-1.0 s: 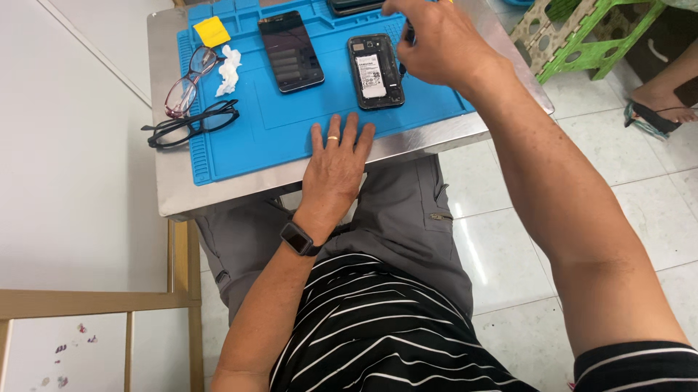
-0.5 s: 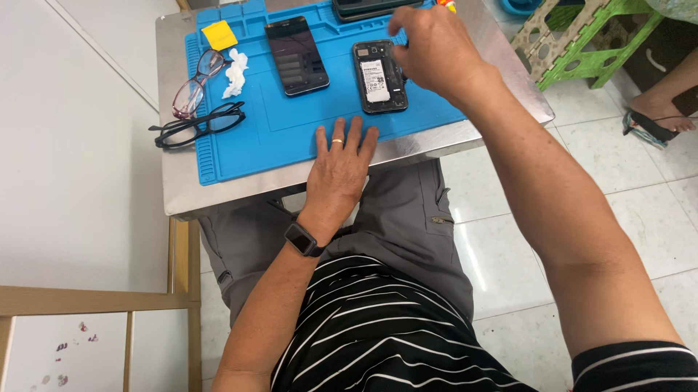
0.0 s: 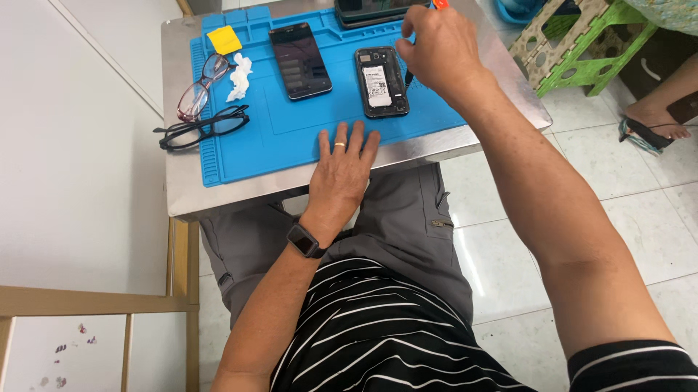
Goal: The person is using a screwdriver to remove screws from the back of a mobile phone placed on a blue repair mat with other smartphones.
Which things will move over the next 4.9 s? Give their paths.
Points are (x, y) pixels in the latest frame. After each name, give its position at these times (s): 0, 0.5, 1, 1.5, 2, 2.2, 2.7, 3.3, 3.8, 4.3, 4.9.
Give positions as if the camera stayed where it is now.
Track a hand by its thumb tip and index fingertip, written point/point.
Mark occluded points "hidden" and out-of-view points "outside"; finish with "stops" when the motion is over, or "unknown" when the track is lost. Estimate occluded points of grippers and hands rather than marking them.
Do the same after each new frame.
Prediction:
right hand: (403, 41)/(408, 30) (406, 46)/(405, 25) (408, 47)/(408, 22) (397, 48)/(398, 34) (400, 49)/(392, 32) (409, 41)/(403, 31) (414, 51)/(396, 28) (405, 47)/(398, 35) (408, 37)/(411, 23) (405, 32)/(405, 26) (410, 49)/(396, 23)

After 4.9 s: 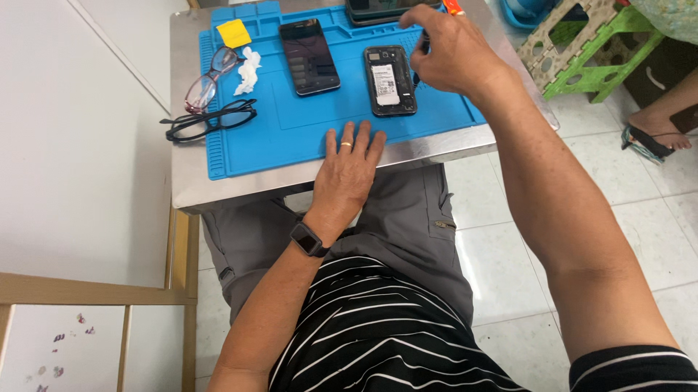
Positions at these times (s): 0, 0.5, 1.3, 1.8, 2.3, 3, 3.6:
right hand: (419, 50)/(406, 23) (422, 53)/(404, 29) (426, 52)/(424, 28) (427, 53)/(413, 28) (425, 52)/(416, 32) (429, 50)/(421, 19) (425, 39)/(420, 35)

